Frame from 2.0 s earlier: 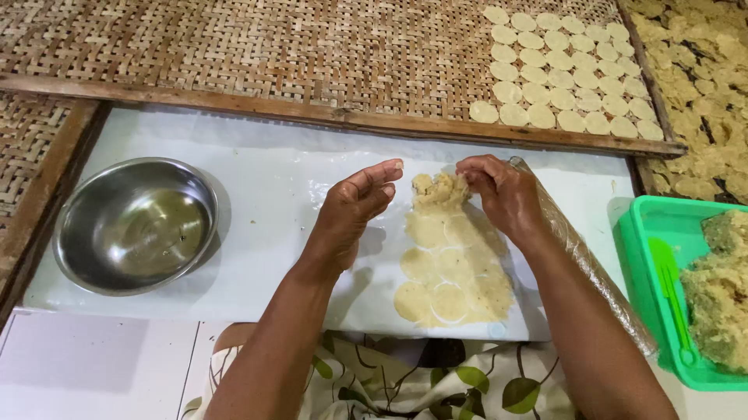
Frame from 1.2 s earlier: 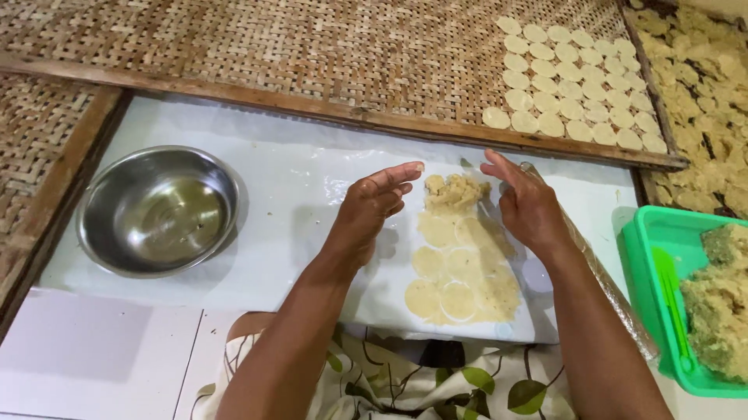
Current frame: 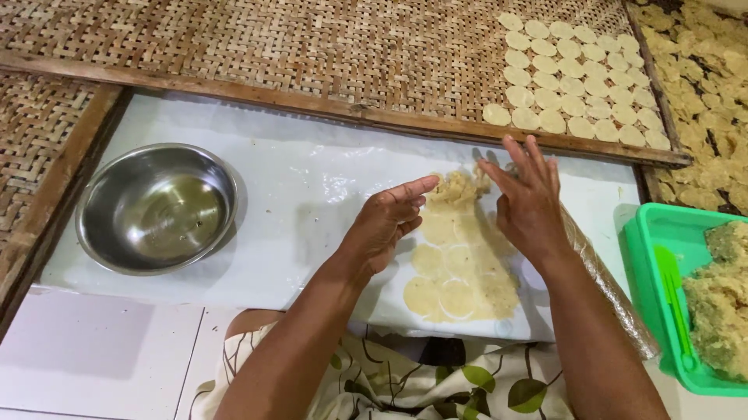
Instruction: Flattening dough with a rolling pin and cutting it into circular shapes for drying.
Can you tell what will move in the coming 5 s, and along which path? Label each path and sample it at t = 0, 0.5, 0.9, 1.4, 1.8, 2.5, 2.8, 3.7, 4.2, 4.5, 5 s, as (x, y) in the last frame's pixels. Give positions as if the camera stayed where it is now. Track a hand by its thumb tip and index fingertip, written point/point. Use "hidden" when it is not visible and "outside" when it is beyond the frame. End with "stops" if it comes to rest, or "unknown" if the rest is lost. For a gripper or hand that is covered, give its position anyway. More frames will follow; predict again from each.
left hand: (416, 214)/(435, 184) (421, 215)/(438, 177) (427, 218)/(444, 170) (417, 209)/(429, 172) (423, 191)/(438, 182) (417, 216)/(429, 205) (437, 221)/(427, 195) (403, 146)/(407, 142) (541, 221)/(507, 158) (519, 163)/(493, 125) (436, 153)/(422, 117)
right hand: (512, 199)/(480, 163) (480, 207)/(449, 164) (474, 203)/(446, 169) (493, 207)/(458, 176) (504, 193)/(490, 171) (488, 162)/(462, 141) (262, 201)/(257, 188) (428, 116)/(425, 114) (553, 147)/(511, 122) (559, 173)/(499, 143) (507, 169)/(486, 146)

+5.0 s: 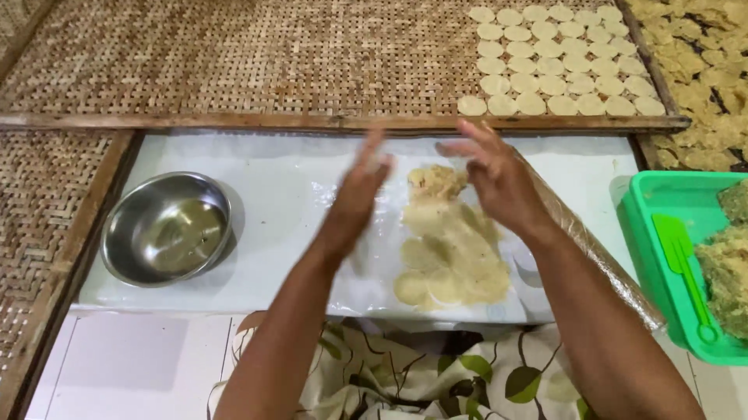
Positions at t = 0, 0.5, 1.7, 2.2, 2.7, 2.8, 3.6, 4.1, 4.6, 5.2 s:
lump of dough scraps: (436, 182) (436, 182) (408, 183) (441, 177) (421, 183) stops
left hand: (388, 161)/(379, 129) (343, 178)/(333, 152) (355, 191)/(352, 165) (359, 193)/(358, 167) (358, 191)/(361, 167) (361, 193)/(364, 168) stops
right hand: (469, 165)/(444, 146) (428, 235)/(399, 233) (420, 207)/(410, 199) (442, 195)/(452, 173) (455, 231)/(428, 231) (453, 242)/(426, 240) (452, 238)/(435, 234) (450, 232)/(440, 224) (441, 230)/(445, 223) (434, 242)/(440, 232)

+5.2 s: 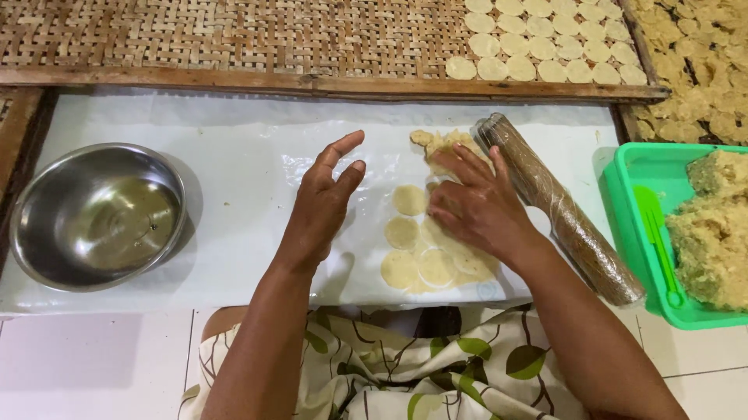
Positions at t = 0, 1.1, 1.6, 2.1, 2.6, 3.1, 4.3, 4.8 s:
right hand: (434, 215)/(440, 205) (456, 191)/(459, 192) (440, 206)/(446, 199) (452, 211)/(452, 192) (459, 143)/(454, 136) (468, 150)/(471, 147) (485, 150)/(479, 140) (461, 252)/(426, 242)

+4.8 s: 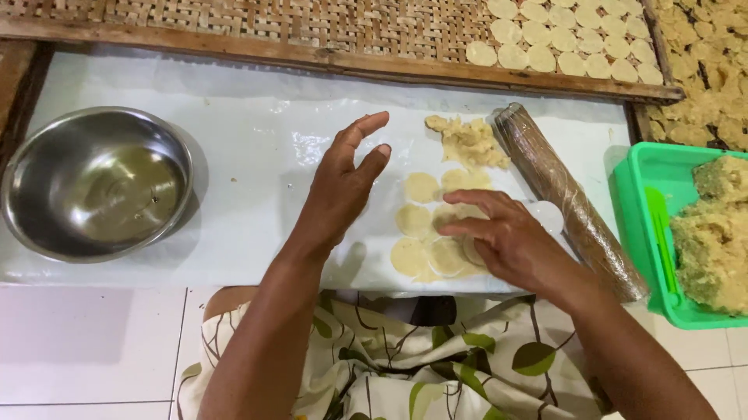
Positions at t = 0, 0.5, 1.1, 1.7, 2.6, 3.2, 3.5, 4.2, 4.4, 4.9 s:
right hand: (475, 241)/(441, 229) (470, 249)/(438, 235) (476, 251)/(443, 229) (464, 259)/(435, 234) (448, 255)/(436, 239) (442, 285)/(435, 271) (433, 293)/(414, 277) (456, 293)/(456, 279) (450, 288)/(463, 282) (509, 291)/(507, 279)

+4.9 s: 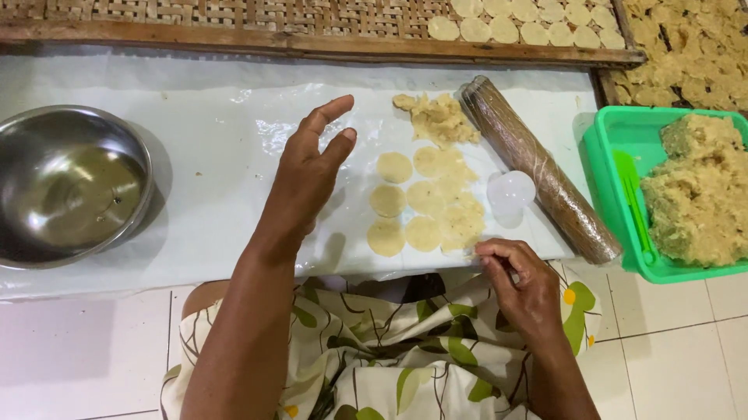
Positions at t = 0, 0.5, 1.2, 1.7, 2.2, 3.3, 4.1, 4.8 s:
strip of dough trimming: (463, 241) (458, 240) (488, 229) (500, 219) (507, 195) (477, 166) (470, 162) (468, 163)
left hand: (352, 133)/(351, 101) (353, 133)/(352, 99) (355, 132)/(354, 100) (356, 131)/(356, 99) (356, 132)/(355, 97) (358, 131)/(355, 100) (367, 136)/(363, 107) (367, 138)/(365, 110)
right hand: (486, 260)/(483, 249) (449, 249)/(458, 239) (515, 231)/(510, 223) (510, 226)/(518, 216) (533, 199)/(534, 190) (489, 147)/(490, 136) (501, 154)/(476, 138) (465, 200)/(435, 173)

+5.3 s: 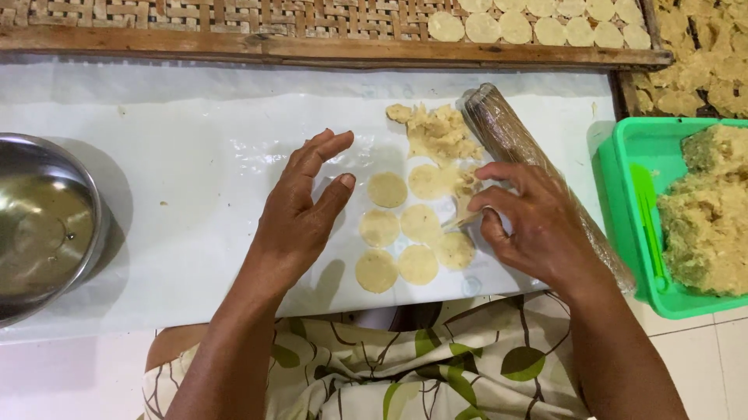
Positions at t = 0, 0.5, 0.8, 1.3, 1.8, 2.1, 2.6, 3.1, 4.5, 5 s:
strip of dough trimming: (465, 198) (475, 190) (476, 180) (472, 175) stops
right hand: (489, 219)/(480, 210) (488, 193)/(496, 182) (502, 163)/(495, 154) (491, 150)/(481, 141) (475, 258)/(440, 249) (462, 262)/(433, 252) (479, 254)/(444, 251) (466, 243)/(446, 244) (464, 252)/(440, 241) (465, 246)/(448, 238)

